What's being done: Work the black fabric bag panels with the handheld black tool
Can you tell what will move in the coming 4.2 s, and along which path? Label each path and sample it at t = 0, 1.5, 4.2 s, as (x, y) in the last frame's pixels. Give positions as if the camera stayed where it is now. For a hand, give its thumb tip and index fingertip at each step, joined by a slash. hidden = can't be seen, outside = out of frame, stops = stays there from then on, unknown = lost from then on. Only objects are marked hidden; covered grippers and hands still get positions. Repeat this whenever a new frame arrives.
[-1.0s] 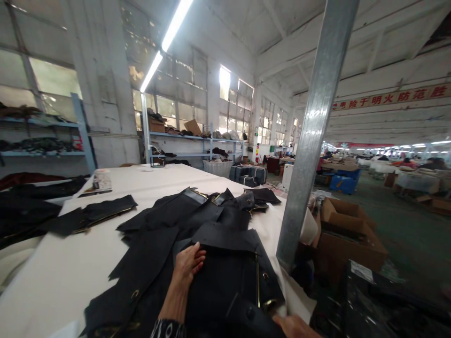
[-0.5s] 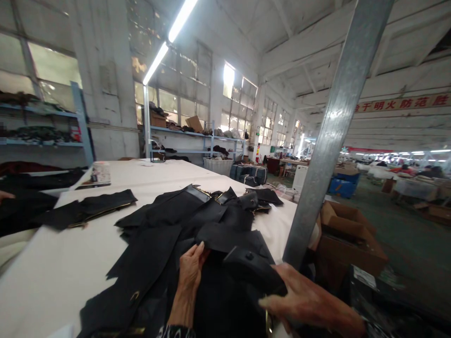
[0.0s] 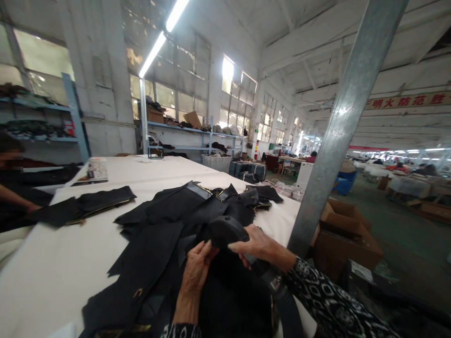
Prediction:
handheld black tool: (231, 235) (304, 263) (283, 302)
black fabric bag panel with gold zipper: (236, 282) (237, 267) (264, 268)
black fabric bag panel with gold zipper: (147, 270) (147, 270) (176, 287)
left hand: (213, 241)/(216, 239) (242, 228)/(240, 238) (212, 269)/(214, 262)
right hand: (231, 248)/(239, 255) (311, 295)/(312, 298) outside

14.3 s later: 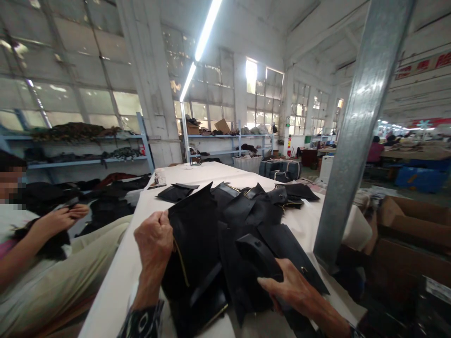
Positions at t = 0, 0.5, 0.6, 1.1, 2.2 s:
handheld black tool: (261, 258) (327, 295) (336, 321) outside outside
black fabric bag panel with gold zipper: (194, 244) (210, 265) (211, 284) (222, 290) (207, 294)
left hand: (167, 212)/(169, 225) (172, 226)/(175, 230) (177, 248)/(181, 253) (164, 309)/(172, 312) (182, 303)/(190, 317)
right hand: (261, 278)/(265, 282) outside/(336, 337) outside outside outside

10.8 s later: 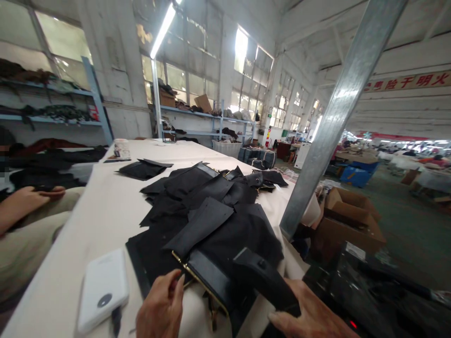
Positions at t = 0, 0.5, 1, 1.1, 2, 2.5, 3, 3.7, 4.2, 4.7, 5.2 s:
handheld black tool: (266, 280) (215, 269) (215, 250) (218, 251) (264, 263) (256, 289) (257, 273) (273, 255) (272, 246) (241, 229) (242, 222)
black fabric bag panel with gold zipper: (225, 249) (224, 240) (221, 242) (221, 242) (229, 243) (238, 241) (240, 243) (221, 264) (227, 256) (224, 251) (222, 247)
left hand: (183, 281)/(183, 275) (183, 254)/(183, 258) (174, 266)/(176, 268) (174, 268)/(176, 270) (200, 236)/(197, 261) (216, 244)/(210, 266) (217, 253)/(213, 276) (215, 250)/(208, 240) (216, 231)/(213, 244) unknown
right hand: (278, 319)/(272, 297) (221, 298)/(225, 294) (214, 267)/(221, 274) (221, 273)/(226, 277) (278, 305)/(272, 277) (283, 334)/(268, 303) (276, 318)/(268, 295) (276, 274)/(280, 274) (276, 263)/(277, 264) (241, 243)/(248, 248) (242, 236)/(248, 242)

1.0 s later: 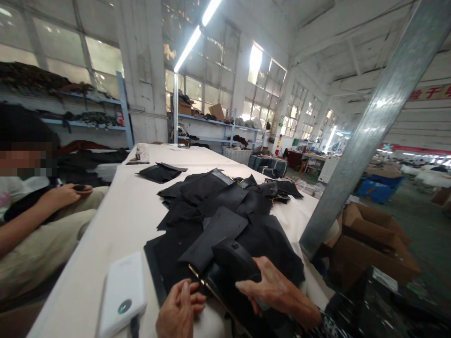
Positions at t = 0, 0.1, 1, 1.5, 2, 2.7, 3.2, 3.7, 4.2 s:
handheld black tool: (238, 263) (243, 265) (294, 286) (289, 316) (290, 297) (301, 276) (299, 265) (264, 242) (264, 235)
black fabric bag panel with gold zipper: (240, 253) (239, 254) (253, 257) (263, 256) (265, 258) (242, 279) (245, 269) (243, 264) (240, 259)
left hand: (194, 275)/(194, 277) (194, 277)/(194, 279) (223, 246)/(220, 274) (240, 257)/(234, 281) (242, 267)/(237, 293) (236, 263)/(227, 250) (234, 241)/(230, 255) unknown
right hand: (239, 282)/(245, 291) (247, 291)/(251, 295) outside/(303, 302) outside/(304, 335) outside/(304, 326) (309, 299)/(311, 300) (306, 286)/(306, 287) (265, 258)/(272, 265) (265, 250)/(271, 257)

